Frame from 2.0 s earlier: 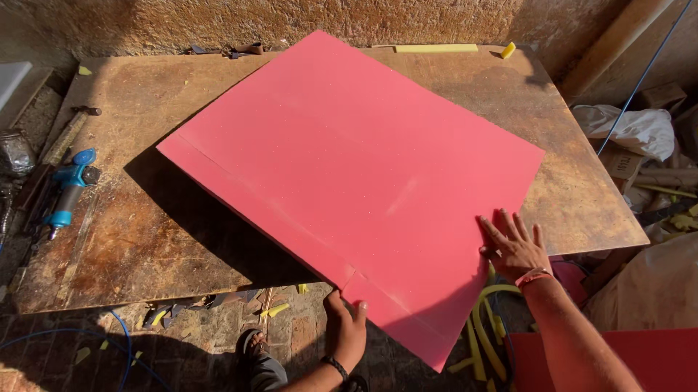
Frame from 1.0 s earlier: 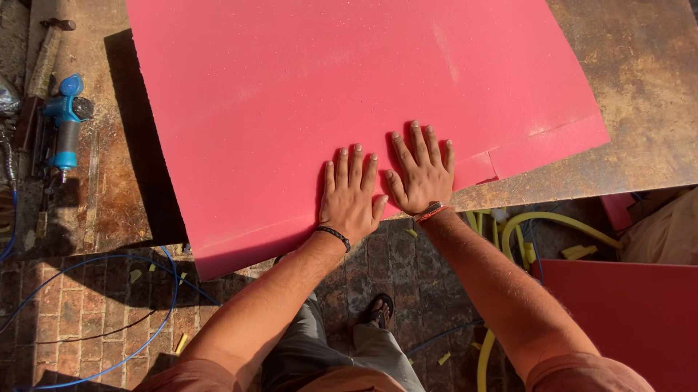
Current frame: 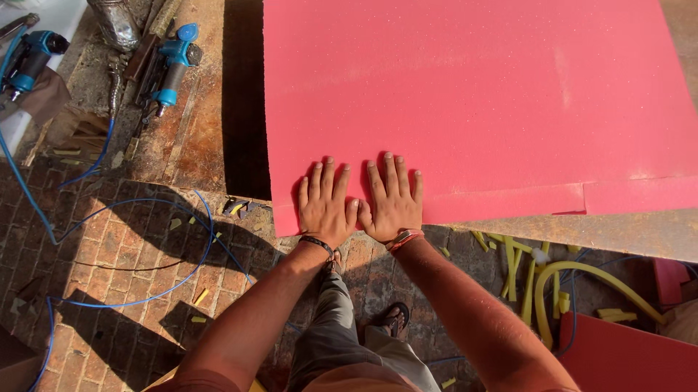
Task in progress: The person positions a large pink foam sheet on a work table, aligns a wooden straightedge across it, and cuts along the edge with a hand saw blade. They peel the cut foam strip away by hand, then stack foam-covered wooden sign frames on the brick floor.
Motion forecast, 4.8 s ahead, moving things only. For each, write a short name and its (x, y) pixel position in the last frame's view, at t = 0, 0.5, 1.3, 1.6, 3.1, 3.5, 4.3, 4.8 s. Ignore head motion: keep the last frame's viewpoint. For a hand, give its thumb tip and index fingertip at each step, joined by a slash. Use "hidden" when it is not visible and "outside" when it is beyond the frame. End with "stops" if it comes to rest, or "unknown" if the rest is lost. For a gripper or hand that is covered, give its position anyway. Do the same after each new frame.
large pink foam-covered panel: (464, 76) (464, 76) (464, 76) (464, 76) (464, 76) (410, 58) (534, 139) (533, 121)
left hand: (354, 199)/(342, 164) (334, 236)/(331, 232) (437, 200)/(440, 164) (470, 212)/(480, 178) (385, 189)/(387, 154) (223, 90)/(195, 94) (446, 211)/(452, 190) (455, 213)/(470, 182)
right hand: (362, 200)/(373, 161) (365, 217)/(374, 173) (482, 211)/(520, 174) (491, 218)/(509, 187) (397, 185)/(424, 157) (393, 190)/(422, 160) (444, 234)/(469, 198) (457, 227)/(485, 193)

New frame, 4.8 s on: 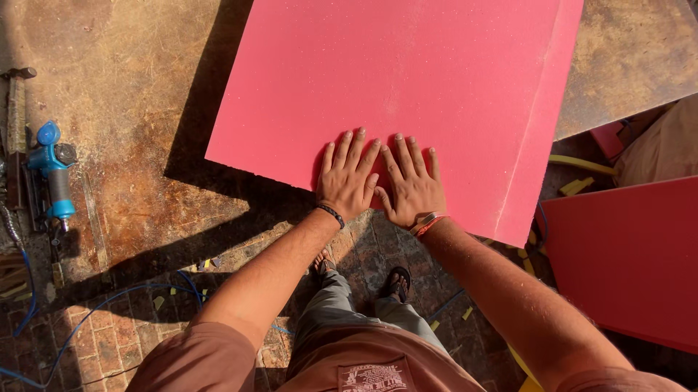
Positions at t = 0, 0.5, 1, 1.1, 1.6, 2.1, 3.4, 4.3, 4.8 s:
large pink foam-covered panel: (404, 54) (404, 54) (404, 54) (397, 65) (378, 72) (318, 161) stops
long metal saw blade: hidden hidden hidden hidden hidden hidden (341, 279) (423, 371) (400, 283)
left hand: (375, 174)/(375, 139) (368, 192)/(370, 162) (372, 178)/(367, 142) (375, 195)/(366, 158) (306, 212)/(280, 180) (193, 222)/(179, 212) (270, 322)/(285, 309) (381, 263)/(394, 236) (403, 235)/(417, 201)
right hand: (381, 185)/(390, 143) (371, 201)/(382, 160) (467, 189)/(512, 168) (485, 196)/(512, 194) (422, 235)/(421, 238) (260, 240)/(258, 231) (295, 341)/(291, 333) (353, 371)/(363, 361) (381, 283)/(389, 277)

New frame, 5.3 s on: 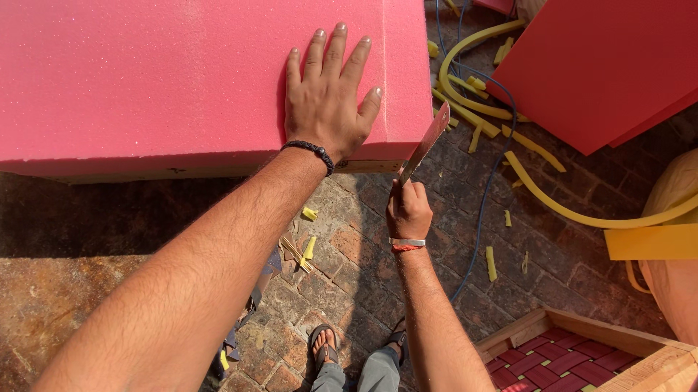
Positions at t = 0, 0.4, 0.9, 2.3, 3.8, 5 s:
large pink foam-covered panel: (202, 38) (202, 38) (202, 38) (202, 38) (164, 64) outside
long metal saw blade: (425, 144) (422, 143) (411, 160) (520, 130) outside (368, 37)
left hand: (374, 89)/(361, 37) (372, 90)/(361, 37) (372, 91)/(360, 39) (401, 119)/(396, 42) (242, 253)/(197, 249) (402, 2)/outside
right hand: (397, 181)/(401, 169) (395, 180)/(397, 176) (392, 187)/(396, 175) (452, 201)/(449, 198) outside (393, 48)/(387, 43)

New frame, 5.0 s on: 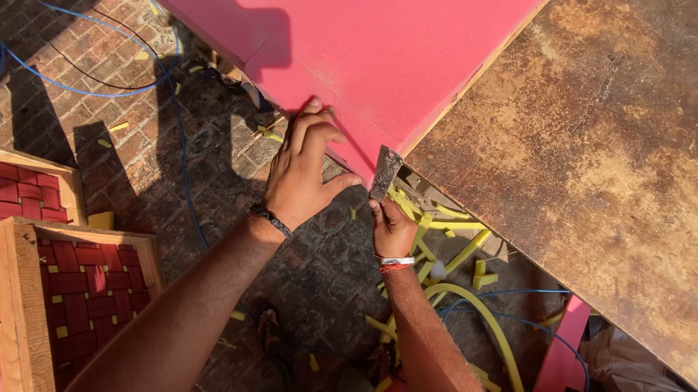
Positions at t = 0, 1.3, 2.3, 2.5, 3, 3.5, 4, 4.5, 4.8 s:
long metal saw blade: (384, 174) (392, 161) (403, 167) (405, 165) (390, 192) (418, 262) (445, 129) outside outside
left hand: (357, 179)/(338, 136) (363, 174)/(340, 134) (368, 177)/(347, 135) (365, 175)/(346, 135) (365, 178)/(348, 139) (349, 184)/(358, 150) (235, 224)/(253, 192) (131, 109)/(143, 100) (84, 70)/(92, 72)
right hand: (372, 201)/(380, 197) (373, 197)/(381, 197) (378, 198)/(387, 206) (380, 199)/(388, 208) (381, 207)/(387, 215) (398, 296)/(406, 291) (366, 221)/(370, 217) (264, 56)/(266, 64) (149, 0)/outside

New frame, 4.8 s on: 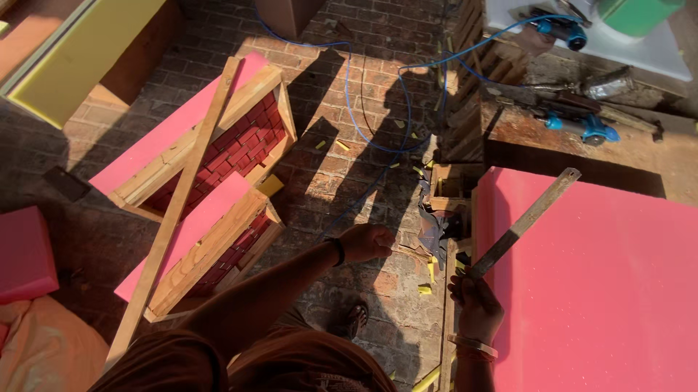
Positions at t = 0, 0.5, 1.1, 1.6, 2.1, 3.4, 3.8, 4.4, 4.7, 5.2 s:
long metal saw blade: (523, 223) (344, 122) (210, 119) (232, 126) (293, 112) outside outside outside outside outside
long wooden straightedge: (174, 212) (174, 212) (101, 108) (115, 125) (172, 43) outside outside outside outside outside
left hand: (391, 254)/(390, 241) (242, 208)/(242, 207) (191, 214)/(170, 203) (185, 224)/(182, 214) (246, 179)/(255, 166) (454, 366)/(477, 379) (455, 356)/(479, 381) (456, 353)/(488, 376) (458, 353)/(490, 375) (463, 357)/(511, 375)
right hand: (464, 280)/(464, 268) (350, 183)/(345, 177) (227, 162)/(224, 161) (245, 156)/(246, 158) (286, 162)/(296, 162) outside outside outside outside outside

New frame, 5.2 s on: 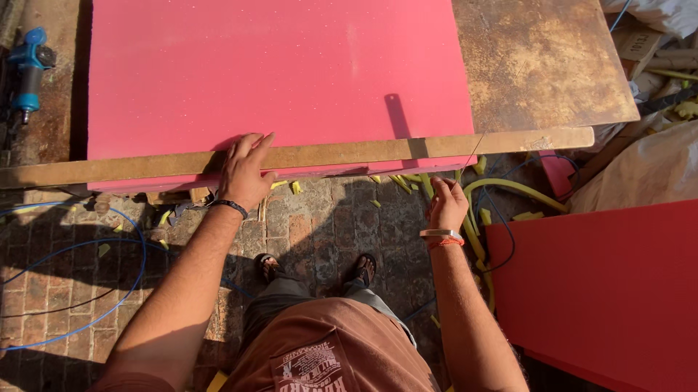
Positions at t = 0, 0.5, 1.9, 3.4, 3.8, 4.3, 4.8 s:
long metal saw blade: (471, 159) (224, 102) (248, 136) (500, 134) (533, 114) (339, 165) (154, 179)
long wooden straightedge: (294, 157) (314, 153) (296, 156) (320, 163) (321, 160) (322, 148) (300, 145)
left hand: (274, 175)/(271, 135) (107, 174)/(92, 172) (124, 177)/(138, 185) (297, 161)/(288, 153) (300, 159)/(294, 151) (209, 124)/(208, 114) (238, 149)/(229, 140)
right hand: (439, 177)/(435, 179) (251, 166)/(256, 152) (255, 199)/(262, 190) (476, 171)/(475, 165) (484, 156)/(477, 164) (387, 210)/(383, 208) (232, 187)/(224, 175)

